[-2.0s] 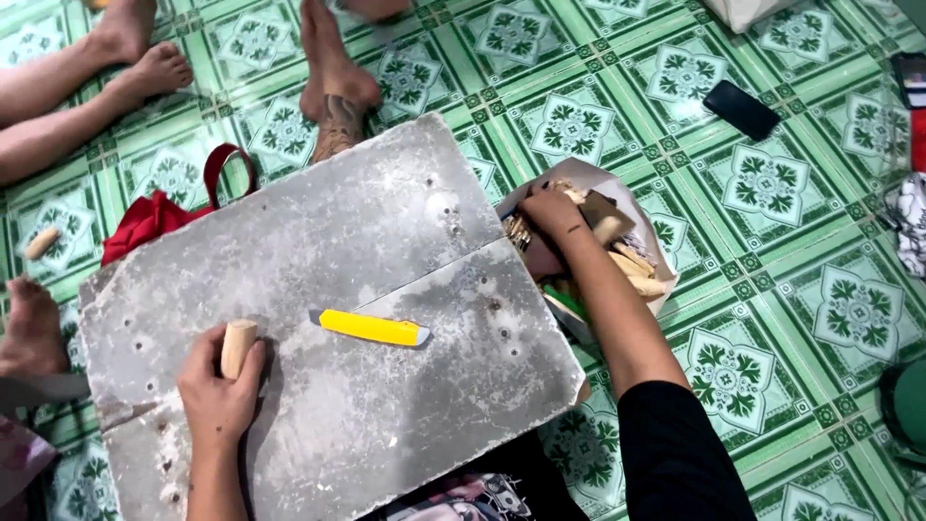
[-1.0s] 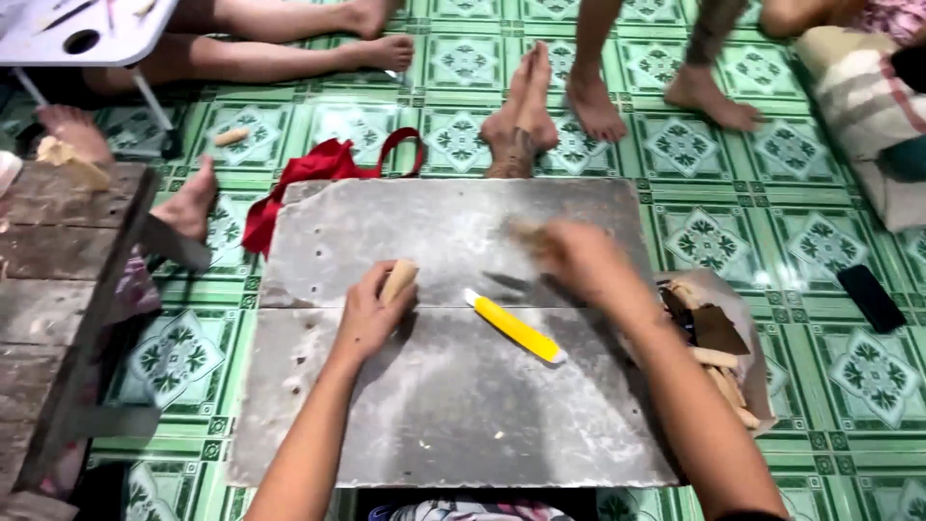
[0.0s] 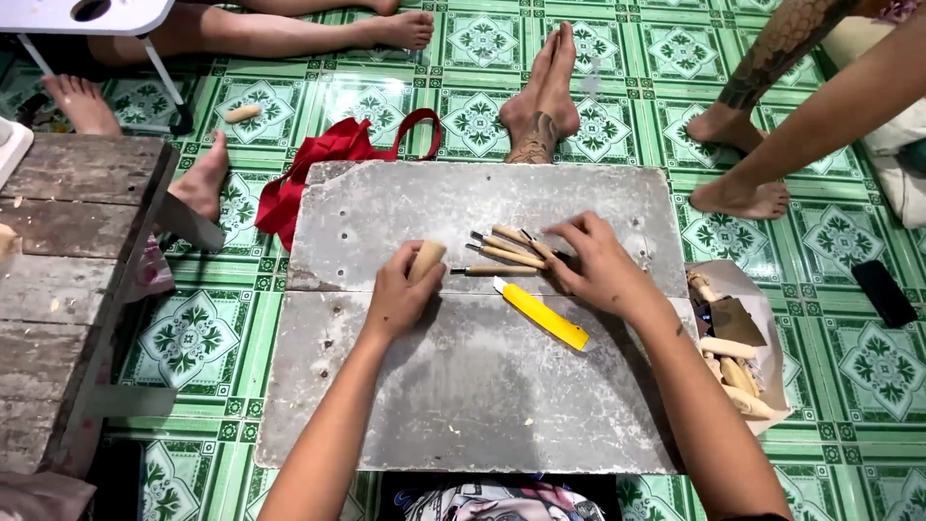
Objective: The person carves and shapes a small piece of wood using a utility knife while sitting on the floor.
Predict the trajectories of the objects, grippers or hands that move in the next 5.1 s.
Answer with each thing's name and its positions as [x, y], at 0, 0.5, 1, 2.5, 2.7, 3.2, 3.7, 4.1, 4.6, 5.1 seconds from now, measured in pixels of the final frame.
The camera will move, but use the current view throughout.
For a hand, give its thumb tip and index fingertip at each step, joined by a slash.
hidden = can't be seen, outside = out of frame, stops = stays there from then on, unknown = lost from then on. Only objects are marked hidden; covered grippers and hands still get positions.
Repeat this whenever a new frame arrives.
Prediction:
small wooden block: [425, 262] [435, 220] [490, 260] [493, 266] [493, 267] [494, 264] [489, 261] [481, 255] stops
yellow utility knife: [543, 314] [533, 311] [520, 274] [527, 278] [527, 275] [531, 275] [528, 270] [554, 254] [539, 249] [539, 258]
left hand: [444, 263]/[437, 247] [448, 245]/[446, 201] [523, 294]/[508, 262] [530, 292]/[512, 267] [534, 286]/[512, 266] [536, 286]/[515, 261] [530, 281]/[513, 256] [527, 264]/[501, 254] [506, 261]/[493, 244] [504, 265]/[495, 246]
right hand: [549, 266]/[550, 240] [556, 331]/[548, 305] [528, 286]/[515, 252] [527, 290]/[519, 257] [529, 288]/[524, 255] [531, 289]/[524, 254] [531, 283]/[524, 252] [545, 267]/[555, 233] [544, 264]/[536, 242] [545, 268]/[537, 241]

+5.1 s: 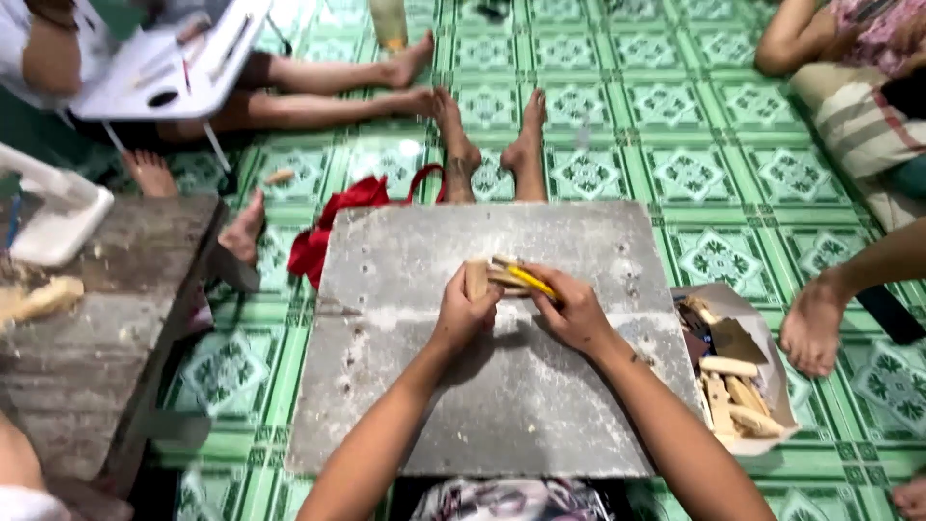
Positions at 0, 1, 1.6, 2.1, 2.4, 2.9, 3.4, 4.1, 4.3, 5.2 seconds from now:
yellow utility knife: [531, 281] [521, 275] [519, 272] [520, 284] [518, 286] [512, 287] [514, 287] [512, 286] [521, 282] [514, 285]
left hand: [501, 290]/[493, 273] [505, 292]/[500, 270] [503, 291]/[498, 273] [507, 299]/[500, 279] [515, 300]/[504, 282] [523, 296]/[504, 278] stops
right hand: [537, 290]/[527, 265] [533, 292]/[520, 265] [534, 292]/[526, 270] [526, 297]/[517, 272] stops

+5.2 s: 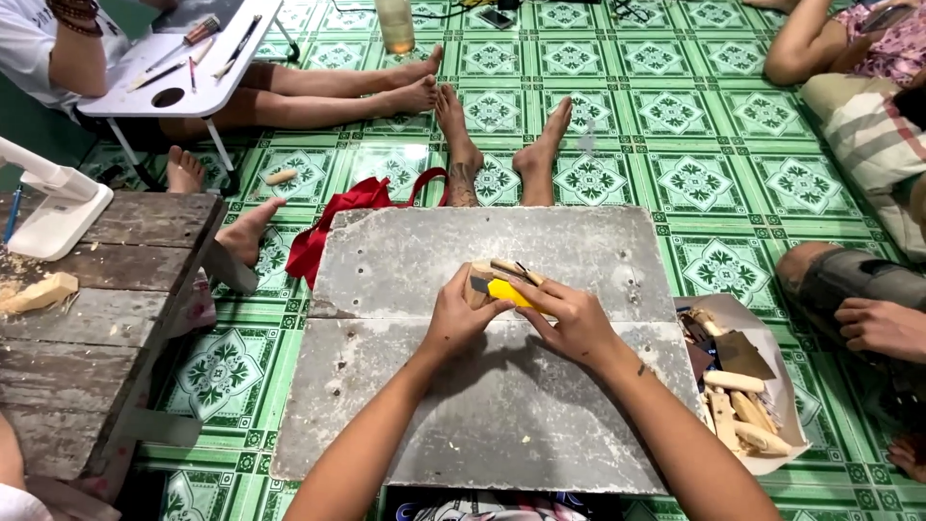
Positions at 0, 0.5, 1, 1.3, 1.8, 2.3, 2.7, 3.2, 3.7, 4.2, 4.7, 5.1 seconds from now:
yellow utility knife: [509, 294] [521, 285] [514, 297] [512, 301] [511, 298] [514, 300] [516, 298] [528, 289] [518, 301] [518, 297] [533, 284] [543, 278]
left hand: [518, 304]/[495, 282] [517, 291]/[494, 282] [511, 307]/[496, 283] [519, 314]/[504, 283] [519, 310]/[503, 286] [519, 309]/[503, 289] [521, 303]/[500, 288] [531, 297]/[496, 287] [521, 310]/[502, 287] [521, 298]/[499, 286] [520, 295]/[493, 285] [461, 267]/[491, 279]
right hand: [521, 308]/[509, 281] [524, 299]/[517, 272] [523, 311]/[513, 283] [521, 314]/[511, 288] [525, 311]/[513, 286] [523, 314]/[513, 287] [525, 310]/[516, 286] [523, 301]/[518, 268] [524, 315]/[513, 288] [523, 310]/[516, 283] [532, 296]/[530, 260] [552, 290]/[531, 292]

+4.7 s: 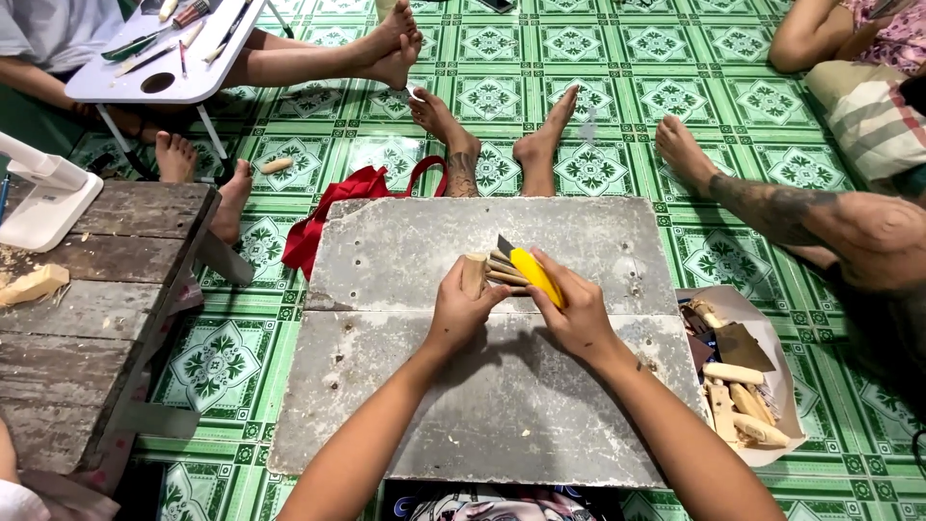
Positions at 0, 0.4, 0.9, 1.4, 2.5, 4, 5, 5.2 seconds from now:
small wooden block: [472, 278] [474, 289] [478, 291] [483, 292] [492, 282] stops
yellow utility knife: [534, 275] [543, 269] [538, 284] [535, 288] [522, 301] [520, 297] [523, 293] [522, 287]
left hand: [521, 286]/[493, 276] [461, 258]/[491, 270] [457, 258]/[494, 264] [471, 266]/[495, 259] [529, 317]/[512, 266] [520, 304]/[504, 259] [521, 298]/[504, 258] [522, 292]/[503, 259]
right hand: [533, 287]/[531, 251] [553, 281]/[532, 283] [538, 296]/[532, 292] [536, 301]/[530, 294] [522, 316]/[530, 304] [524, 310]/[532, 296] [523, 308]/[533, 295] [522, 303]/[532, 290]

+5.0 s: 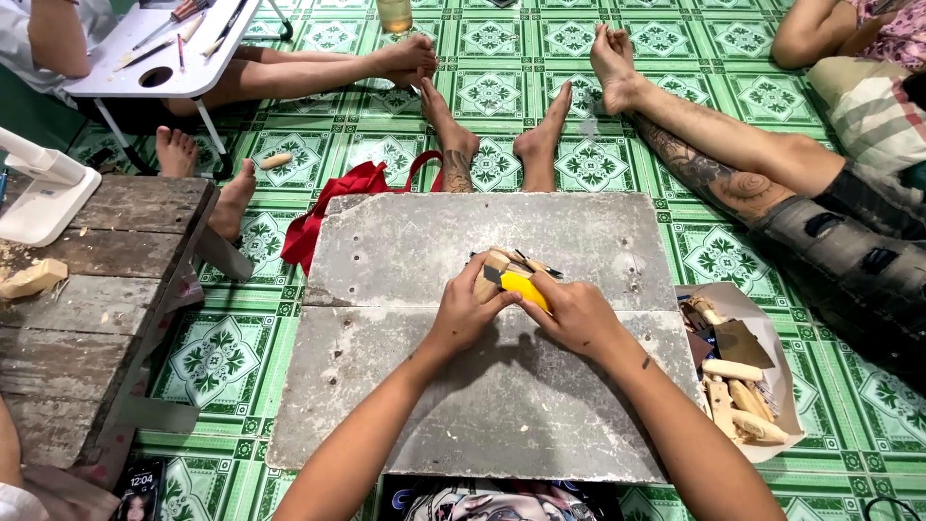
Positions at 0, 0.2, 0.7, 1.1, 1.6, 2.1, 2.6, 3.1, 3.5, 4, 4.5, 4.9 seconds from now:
left hand: [521, 295]/[504, 254] [523, 288]/[503, 255] [523, 298]/[511, 273] [524, 295]/[507, 278] [524, 301]/[510, 285] [523, 288]/[505, 286] [527, 296]/[509, 276] [513, 287]/[502, 280] [500, 278]/[491, 261] [535, 307]/[505, 267] [525, 296]/[498, 289] [522, 308]/[511, 285]

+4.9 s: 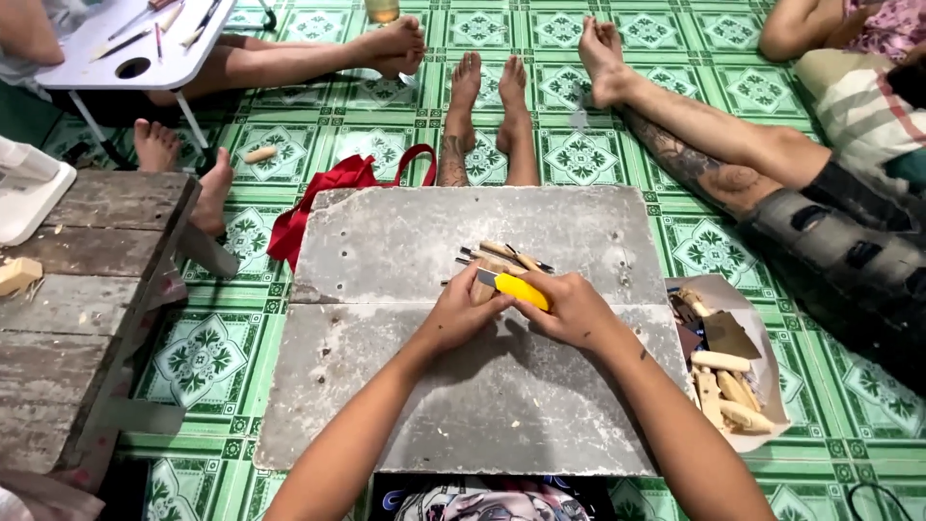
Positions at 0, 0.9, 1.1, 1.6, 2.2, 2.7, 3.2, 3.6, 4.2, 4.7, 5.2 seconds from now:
small wooden block: [485, 285] [482, 279] [486, 281] [487, 283] [491, 273] [501, 272] [497, 279] [492, 278] [494, 280] [491, 279] [486, 280]
yellow utility knife: [519, 291] [527, 291] [525, 291] [523, 291] [538, 274] [553, 266] [546, 270] [525, 290] stops
left hand: [516, 305]/[505, 282] [521, 307]/[503, 275] [522, 308]/[509, 282] [525, 300]/[503, 287] [517, 303]/[509, 267] [511, 292]/[490, 236] [502, 281]/[508, 257] [498, 291]/[507, 258] [524, 302]/[511, 285] [527, 298]/[505, 287] [530, 292]/[503, 286]
right hand: [520, 307]/[515, 286] [527, 305]/[523, 284] [526, 306]/[520, 285] [524, 304]/[514, 278] [533, 285]/[534, 266] [530, 287]/[540, 272] [543, 282]/[542, 276] [524, 304]/[524, 286] [526, 312]/[535, 299] [528, 308]/[541, 300] [528, 303]/[545, 295]

